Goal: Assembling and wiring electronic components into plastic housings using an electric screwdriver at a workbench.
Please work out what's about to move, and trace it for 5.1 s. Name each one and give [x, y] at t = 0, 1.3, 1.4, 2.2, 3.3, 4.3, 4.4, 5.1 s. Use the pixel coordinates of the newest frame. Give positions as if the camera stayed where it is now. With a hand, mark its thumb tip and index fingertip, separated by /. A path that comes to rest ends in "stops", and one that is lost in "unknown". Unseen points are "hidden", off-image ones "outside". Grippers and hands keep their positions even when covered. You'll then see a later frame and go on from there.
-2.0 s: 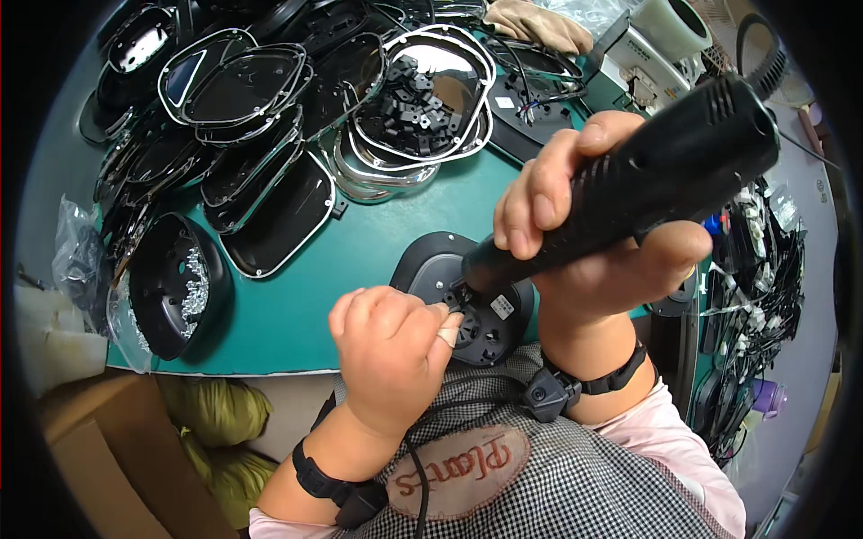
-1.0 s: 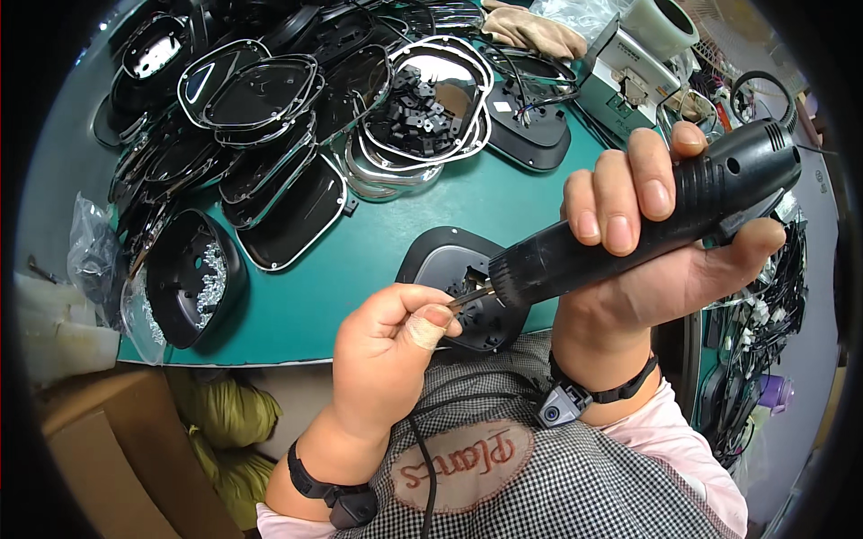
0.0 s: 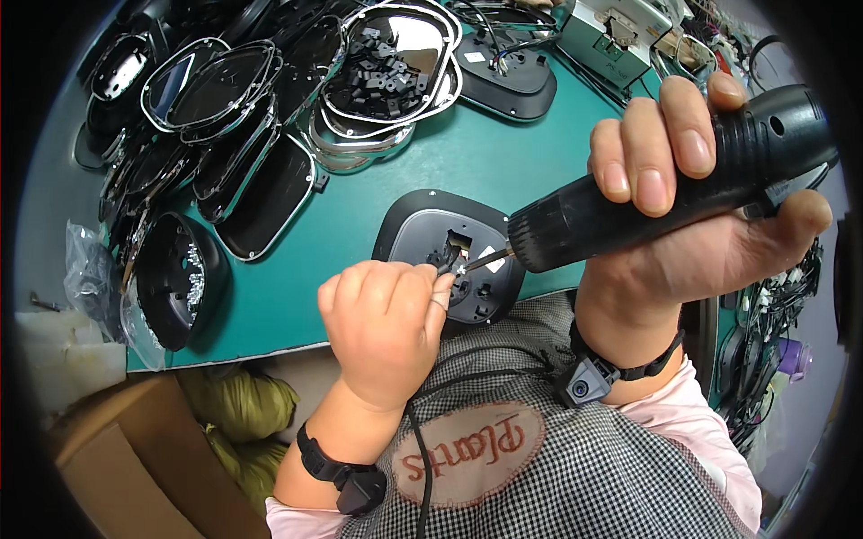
black electric screwdriver: [670, 189] [650, 176] [648, 174] [478, 70] [586, 124] stops
black display housing with cables: [449, 256] [448, 255] [448, 254] [455, 280] [456, 255] [340, 326] [337, 335] [341, 368]
small silver screw: [461, 269] [442, 199] [440, 196] hidden hidden hidden hidden hidden
left hand: [442, 286]/[431, 274] [433, 284]/[425, 276] [432, 285]/[426, 276] [442, 277]/[430, 271] [417, 277]/[405, 273] [297, 374]/[279, 318] [261, 367]/[276, 331] [345, 442]/[277, 373]
right hand: [816, 258]/[727, 79] [759, 246]/[586, 66] [752, 246]/[577, 70] [399, 224]/[382, 102] [581, 100]/[602, 86] [417, 317]/[365, 222] [403, 289]/[353, 231] [415, 360]/[378, 267]

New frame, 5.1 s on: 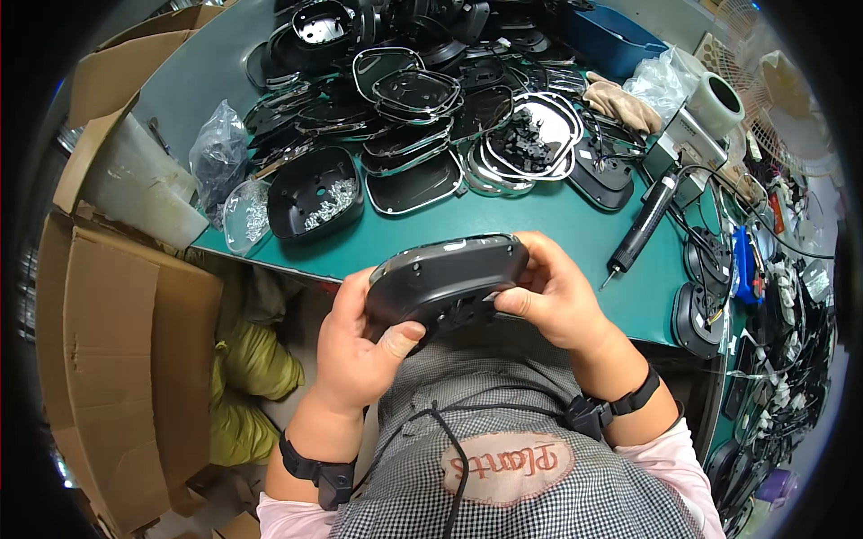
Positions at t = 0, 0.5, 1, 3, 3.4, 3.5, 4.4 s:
black display housing with cables: [446, 283] [434, 318] [427, 334] hidden hidden hidden hidden
black display housing with cables: [600, 175] [600, 175] [600, 175] [600, 175] [600, 175] [600, 175] [615, 196]
left hand: [425, 328]/[396, 267] [381, 339]/[355, 334] [375, 343]/[337, 358] [81, 216]/[80, 199] [544, 228]/[557, 211] [568, 220]/[575, 201] [614, 177]/[602, 169]
right hand: [496, 302]/[494, 241] [488, 294]/[497, 267] [502, 305]/[507, 305] [504, 290]/[506, 269] [631, 252]/[647, 235] [633, 252]/[647, 235] [611, 262]/[629, 235]

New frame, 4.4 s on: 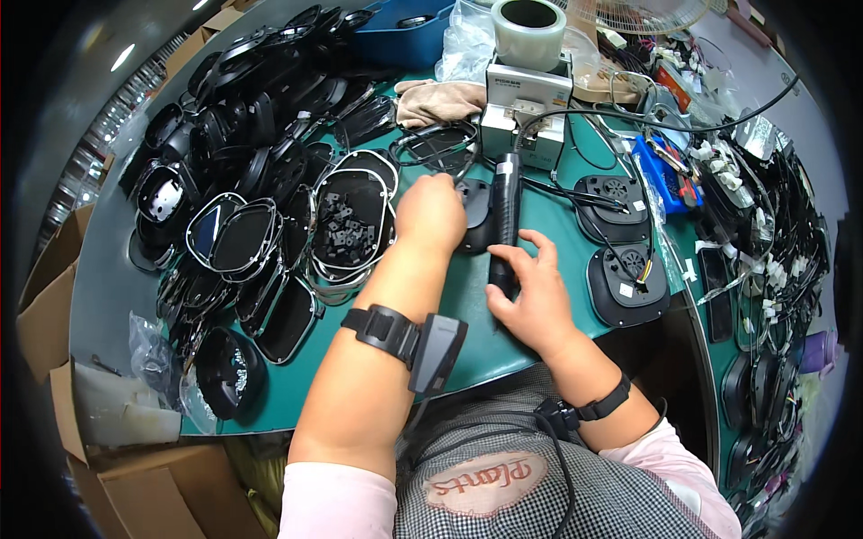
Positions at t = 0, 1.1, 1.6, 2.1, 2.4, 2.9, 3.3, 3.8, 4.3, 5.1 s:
black display housing with cables: [469, 213] [457, 315] [459, 359] [413, 325] [417, 342] [415, 343] [425, 345] [438, 339] [426, 352] [441, 339]
left hand: [457, 194]/[444, 192] [457, 353]/[457, 328] [466, 408]/[455, 367] [441, 370]/[420, 337] [432, 343]/[415, 301] [393, 296]/[400, 292] [430, 297]/[437, 288] [435, 303]/[443, 297] [462, 281]/[469, 256] [416, 280]/[429, 280]
right hand: [493, 291]/[497, 252] [455, 285]/[460, 284] [463, 328]/[468, 328] [446, 280]/[413, 254] [329, 307]/[314, 248] [333, 194]/[347, 190] [354, 250]/[369, 218] [352, 202]/[389, 221] [333, 194]/[357, 181] [329, 103]/[332, 67]

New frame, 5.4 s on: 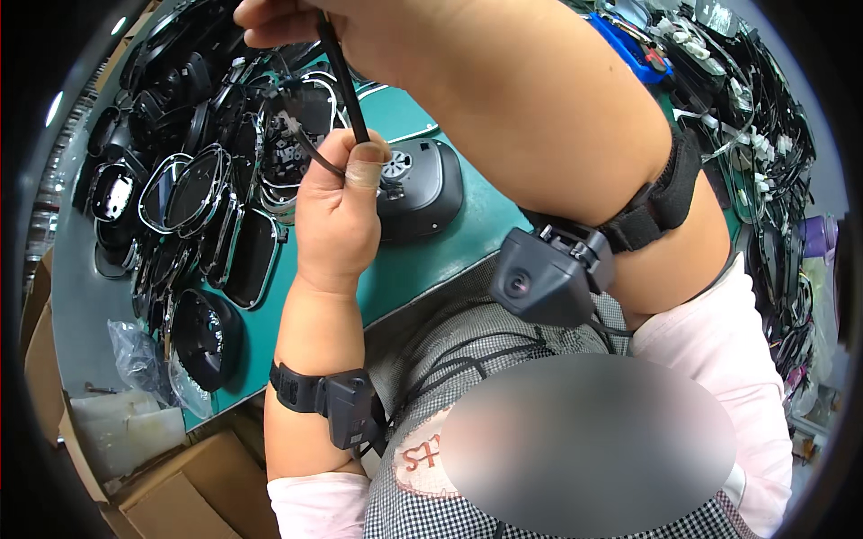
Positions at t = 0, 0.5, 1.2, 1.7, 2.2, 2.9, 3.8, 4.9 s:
black display housing with cables: [409, 190] [398, 188] [401, 227] [404, 236] [412, 221] [419, 208] [423, 205] [393, 210]
left hand: [373, 143]/[388, 152] [368, 140]/[385, 155] [268, 215]/[289, 203] [332, 181]/[335, 167] [392, 171]/[389, 162] [414, 168]/[416, 166] [409, 175]/[409, 178] [292, 182]/[325, 175]
right hand: outside [151, 20]/outside [400, 203]/[374, 158] [362, 213]/[365, 200] [354, 163]/[355, 152] [322, 47]/[326, 50] [326, 14]/[320, 29] [418, 203]/[414, 143]

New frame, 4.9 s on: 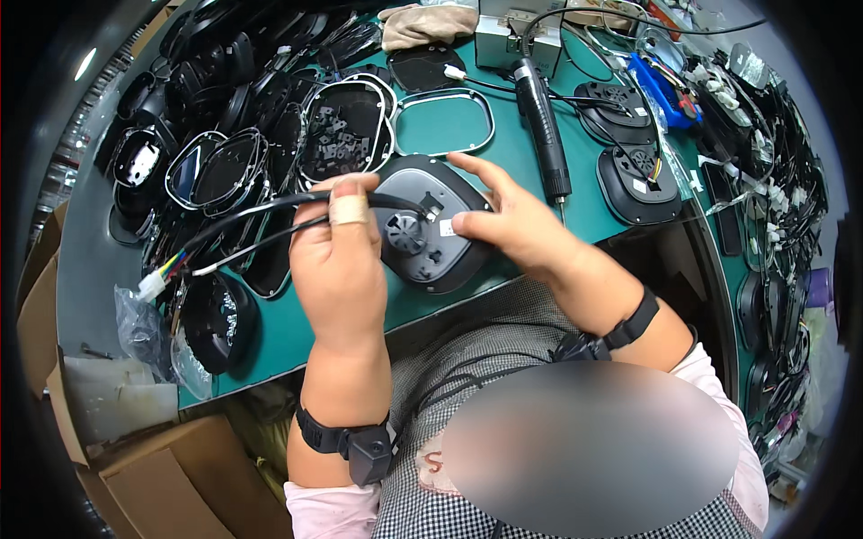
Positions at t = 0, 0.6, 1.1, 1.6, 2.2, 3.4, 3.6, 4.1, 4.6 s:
black display housing with cables: [429, 224] [423, 242] [425, 241] [446, 236] stops
small black plastic cable clamp: hidden hidden hidden hidden hidden [413, 235] [419, 241] [447, 240] [442, 247]
left hand: [340, 183]/[371, 181] [341, 269]/[369, 270] [400, 242]/[386, 246] [404, 247]/[390, 243] [408, 244]/[396, 239] [407, 248]/[407, 245] [413, 254]/[410, 248] [403, 242]/[414, 254] [407, 243]/[421, 271]
right hand: [453, 221]/[452, 161] [408, 245]/[402, 233] [420, 235]/[414, 216] [383, 146]/[378, 129] [355, 139]/[352, 127] [425, 245]/[414, 233] [424, 243]/[425, 244] [459, 247]/[453, 235] [464, 251]/[455, 241]

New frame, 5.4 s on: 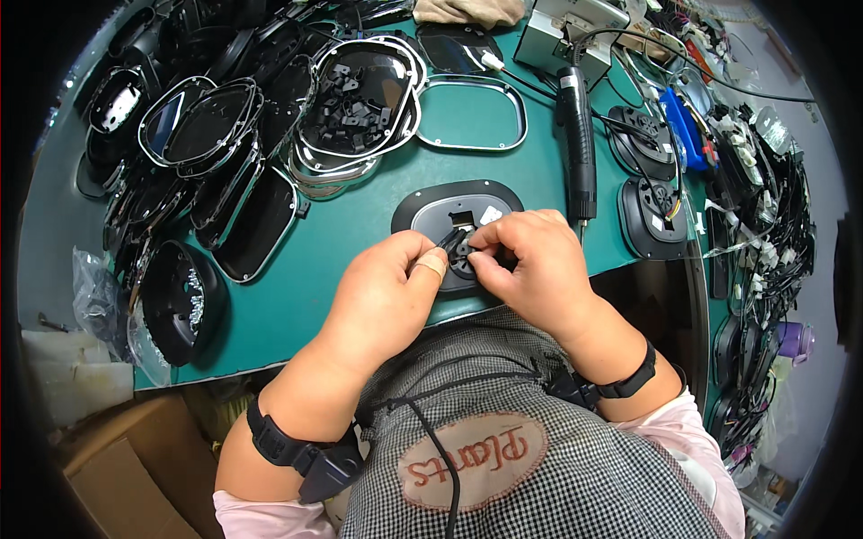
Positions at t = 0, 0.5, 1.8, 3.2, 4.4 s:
black electric screwdriver: [576, 144] [576, 144] [576, 144] [648, 121] [670, 227]
left hand: [436, 255]/[434, 270] [436, 249]/[439, 266] [437, 257]/[420, 241] [214, 302]/[208, 302] [407, 281]/[442, 295]
right hand: [478, 258]/[483, 248] [472, 255]/[479, 242] [493, 225]/[488, 200] [640, 129]/[635, 108] [804, 332]/[722, 118]

